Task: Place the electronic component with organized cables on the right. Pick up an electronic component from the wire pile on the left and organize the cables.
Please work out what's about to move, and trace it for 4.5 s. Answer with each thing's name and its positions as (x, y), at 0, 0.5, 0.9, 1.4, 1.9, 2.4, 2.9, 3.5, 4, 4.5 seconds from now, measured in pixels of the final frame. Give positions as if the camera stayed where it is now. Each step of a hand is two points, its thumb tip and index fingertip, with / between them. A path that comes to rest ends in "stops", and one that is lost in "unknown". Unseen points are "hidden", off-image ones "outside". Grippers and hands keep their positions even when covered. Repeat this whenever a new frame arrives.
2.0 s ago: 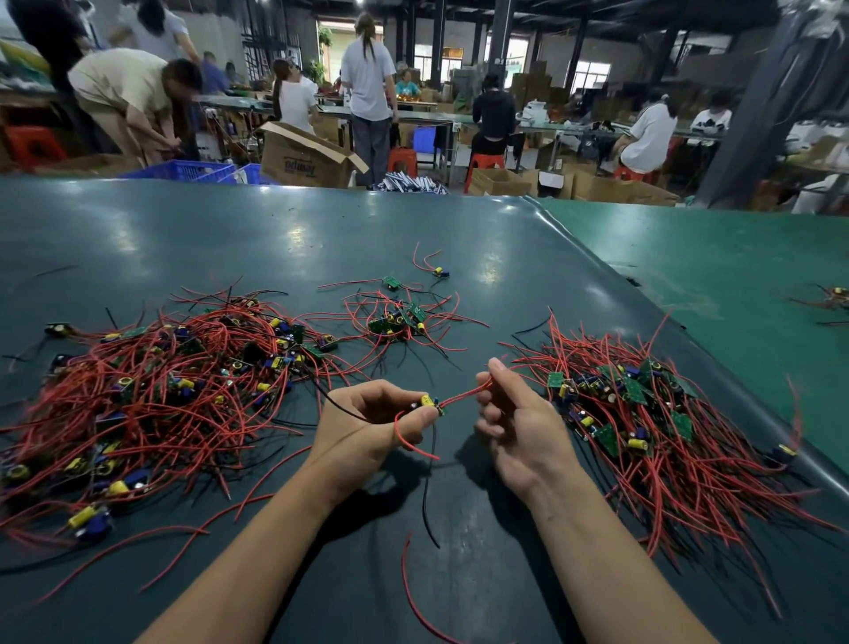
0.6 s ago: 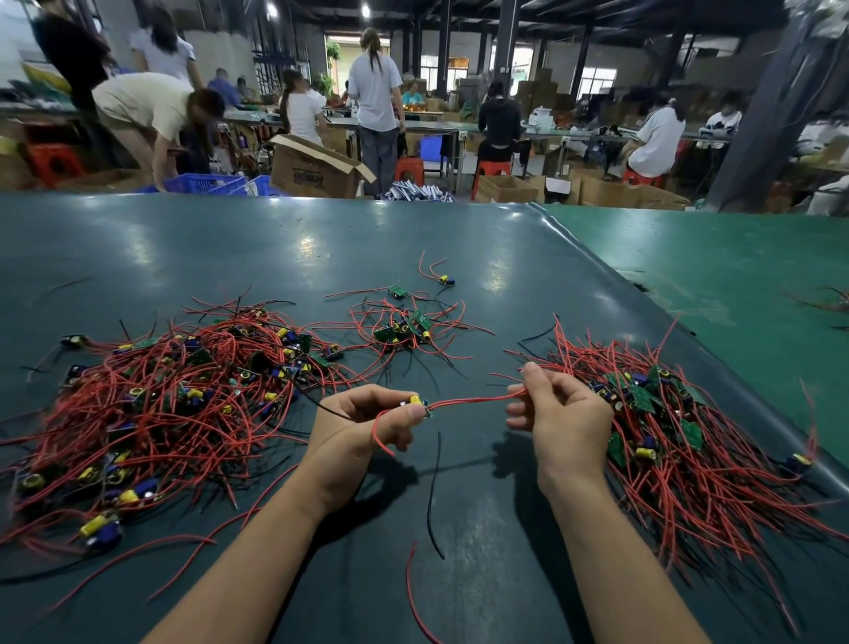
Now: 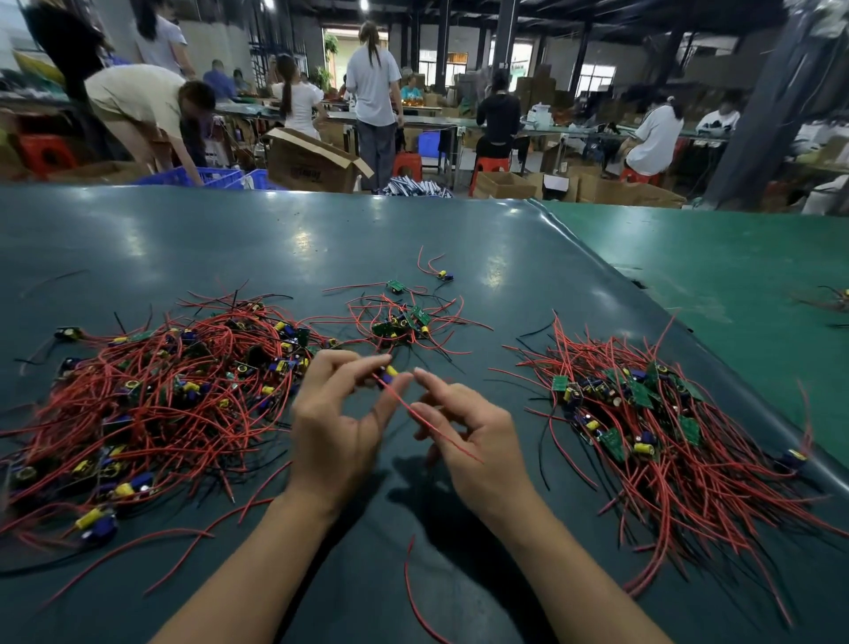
small green circuit board with red and black wires: (386, 376) (407, 397) (427, 410) (425, 413) (408, 405) (423, 414) (423, 411) (691, 404) stops
left hand: (400, 371)/(384, 354) (428, 404)/(415, 376) (449, 420)/(431, 390) (449, 421)/(430, 399) (436, 413)/(414, 392) (447, 421)/(427, 395) (435, 415)/(429, 363) (265, 374)/(231, 369) (244, 336)/(239, 342) (299, 371)/(272, 356)
right hand: (412, 406)/(413, 366) (428, 398)/(426, 370) (456, 374)/(446, 390) (541, 356)/(531, 377) (529, 351)/(502, 364) (494, 367)/(483, 372) (427, 401)/(411, 417) (559, 364)/(553, 373) (493, 378)/(479, 387) (481, 386)/(466, 398)

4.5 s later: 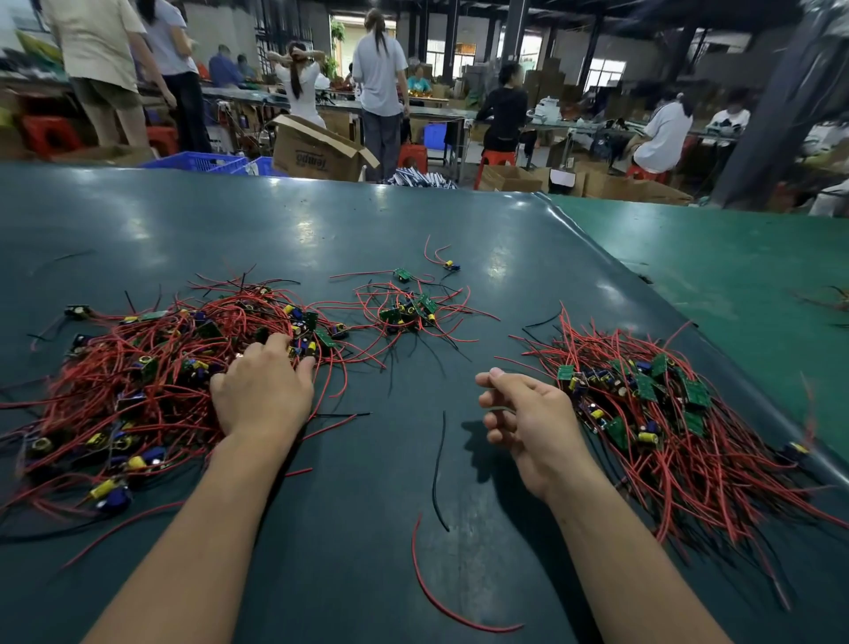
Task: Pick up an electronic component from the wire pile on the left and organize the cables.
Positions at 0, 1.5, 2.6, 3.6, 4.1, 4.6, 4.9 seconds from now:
small green circuit board with red and black wires: hidden (461, 367) (429, 379) (434, 374) (405, 355) (393, 375) (442, 373)
left hand: (308, 353)/(281, 338) (458, 382)/(451, 375) (435, 374)/(428, 378) (437, 380)/(432, 379) (411, 357)/(405, 351) (415, 365)/(396, 364) (438, 397)/(437, 366)
right hand: (489, 372)/(473, 383) (474, 365)/(468, 365) (539, 352)/(541, 356) (462, 368)/(453, 373) (545, 351)/(534, 355) (409, 400)/(420, 354) (462, 366)/(445, 365)

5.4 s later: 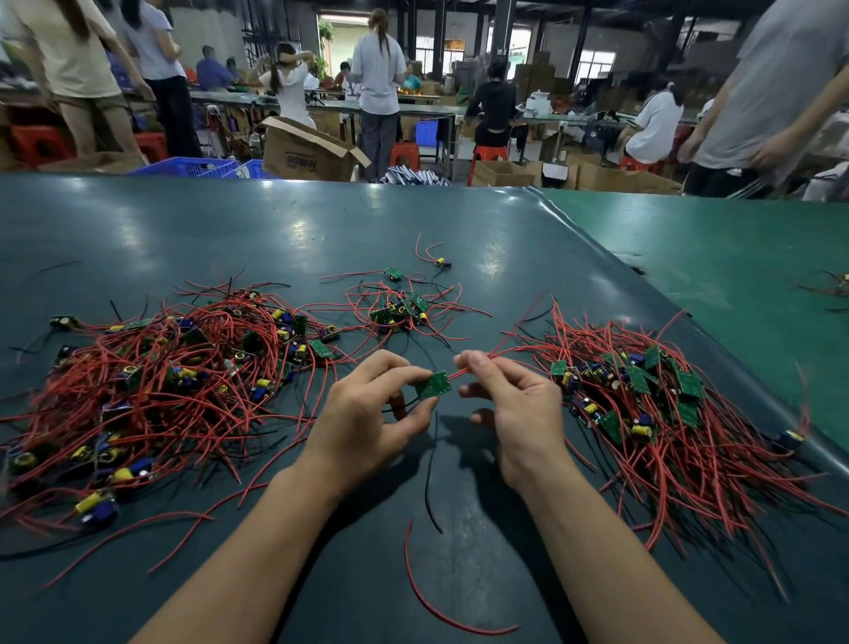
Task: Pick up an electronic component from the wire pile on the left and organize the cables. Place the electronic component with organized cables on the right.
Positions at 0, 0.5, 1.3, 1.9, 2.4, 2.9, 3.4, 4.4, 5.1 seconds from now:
small green circuit board with red and black wires: (432, 385) (422, 379) (465, 358) (649, 356) stops
small green circuit board with red and black wires: hidden hidden hidden hidden hidden hidden hidden (441, 414) (449, 372)
left hand: (431, 404)/(427, 376) (416, 396)/(414, 369) (382, 363)/(376, 359) (208, 364)/(197, 364) (184, 362)/(153, 356) (250, 317)/(237, 308) (246, 379)/(251, 324) (456, 395)/(464, 377) (440, 377)/(441, 366)
right hand: (471, 356)/(460, 360) (558, 345)/(535, 346) (463, 355)/(451, 379) (527, 339)/(501, 361) (495, 352)/(475, 376) (476, 357)/(463, 384) (465, 366)/(453, 392) (415, 411)/(414, 362) (455, 366)/(451, 368)

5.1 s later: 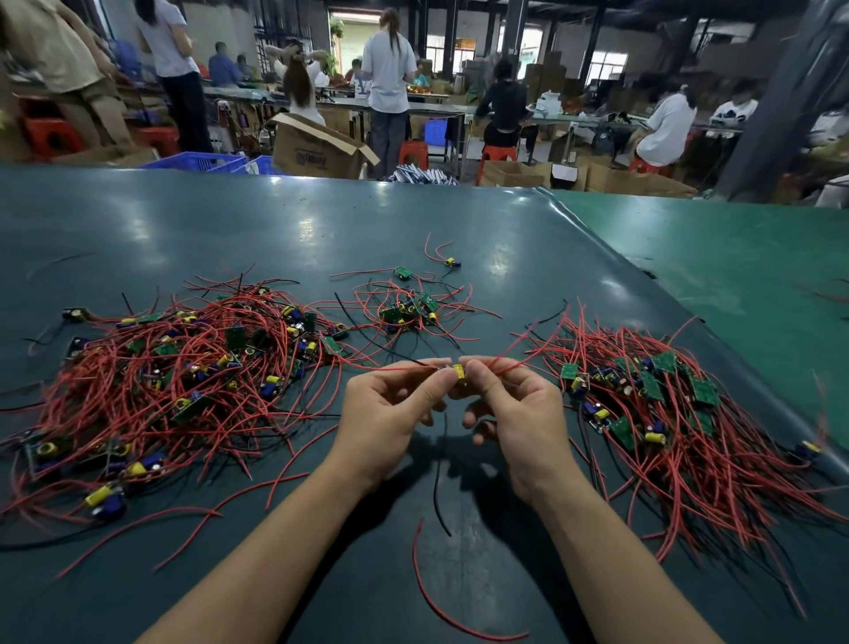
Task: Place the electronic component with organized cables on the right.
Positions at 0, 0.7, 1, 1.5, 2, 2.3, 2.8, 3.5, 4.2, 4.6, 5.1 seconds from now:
small green circuit board with red and black wires: (459, 373) (451, 369) (440, 361) (420, 361) (368, 328) (410, 374) (433, 384) (430, 396) (437, 419) (405, 378) (486, 355)
left hand: (451, 378)/(451, 367) (441, 376)/(447, 364) (428, 368)/(435, 358) (412, 365)/(419, 361) (362, 328)/(359, 315) (417, 381)/(406, 348) (463, 393)/(440, 365) (459, 410)/(440, 378) (473, 431)/(445, 406) (442, 384)/(414, 360) (395, 360)/(391, 355)
right hand: (466, 368)/(461, 369) (531, 347)/(514, 353) (564, 347)/(545, 352) (559, 356)/(561, 350) (534, 363)/(535, 356) (414, 399)/(412, 357) (464, 361)/(448, 375) (460, 367)/(457, 377) (553, 348)/(544, 353) (523, 339)/(530, 341) (488, 354)/(481, 379)

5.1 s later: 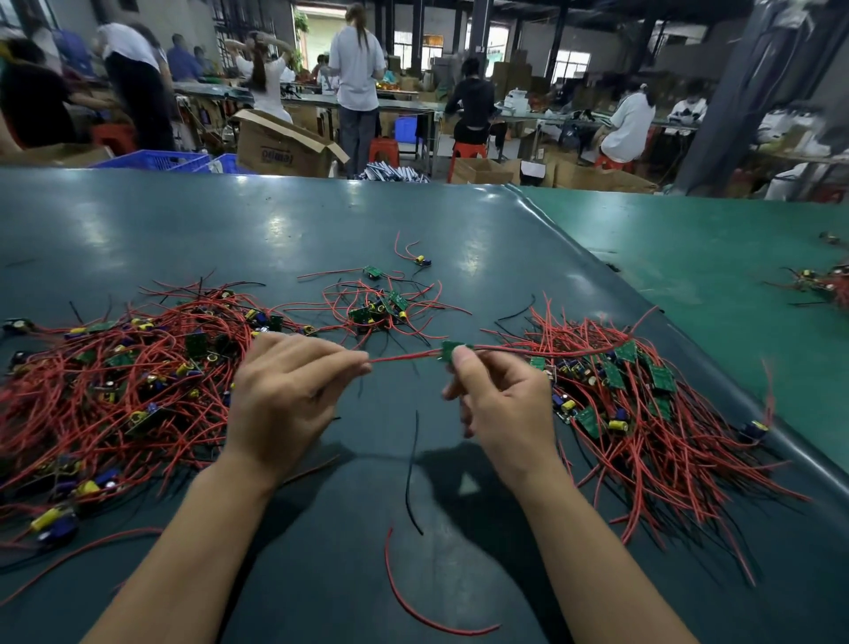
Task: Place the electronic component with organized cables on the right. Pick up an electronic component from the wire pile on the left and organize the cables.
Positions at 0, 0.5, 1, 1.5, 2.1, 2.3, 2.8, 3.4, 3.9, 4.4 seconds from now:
small green circuit board with red and black wires: (455, 352) (628, 361) stops
small green circuit board with red and black wires: hidden hidden hidden (398, 390) (441, 370) (423, 373) (430, 374) (418, 377) (406, 391) (384, 361)
left hand: (363, 361)/(359, 357) (233, 357)/(217, 355) (282, 370)/(281, 372) (351, 358)/(353, 353) (428, 366)/(418, 393) (429, 381)/(417, 382) (419, 379)/(414, 387) (409, 382)/(407, 385) (405, 385)/(409, 397) (404, 370)/(375, 355)
right hand: (456, 352)/(449, 377) (541, 337)/(518, 352) (480, 352)/(465, 367) (395, 403)/(396, 341) (453, 356)/(447, 354) (438, 364)/(430, 361) (487, 346)/(477, 348) (530, 339)/(517, 342) (528, 344)/(535, 350) (419, 360)/(394, 382)

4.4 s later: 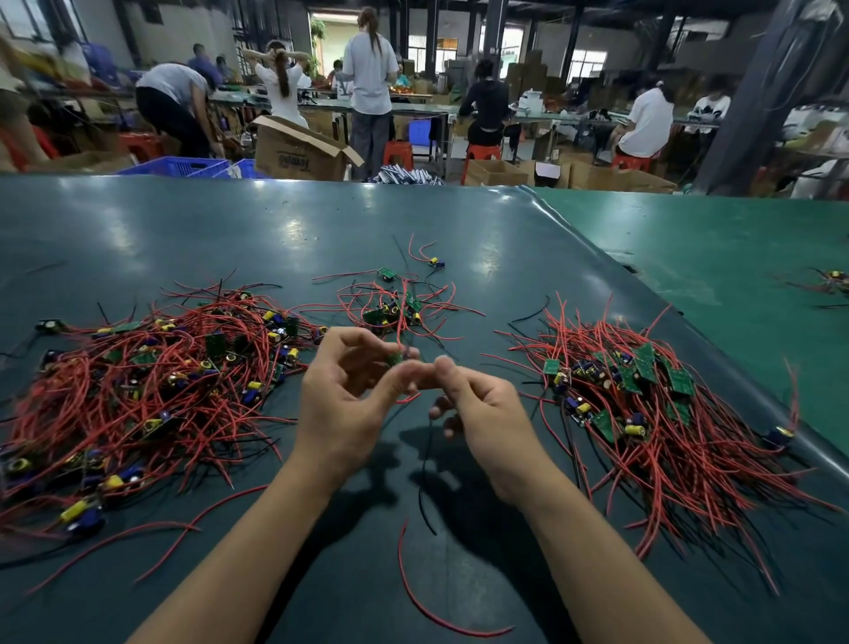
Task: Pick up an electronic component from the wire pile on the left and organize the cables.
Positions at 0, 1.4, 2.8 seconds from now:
small green circuit board with red and black wires: (398, 361) (430, 396) (414, 382)
left hand: (418, 370)/(389, 355) (443, 406)/(434, 379) (425, 399)/(419, 354)
right hand: (433, 361)/(408, 383) (434, 373)/(429, 380) (428, 374)/(422, 399)

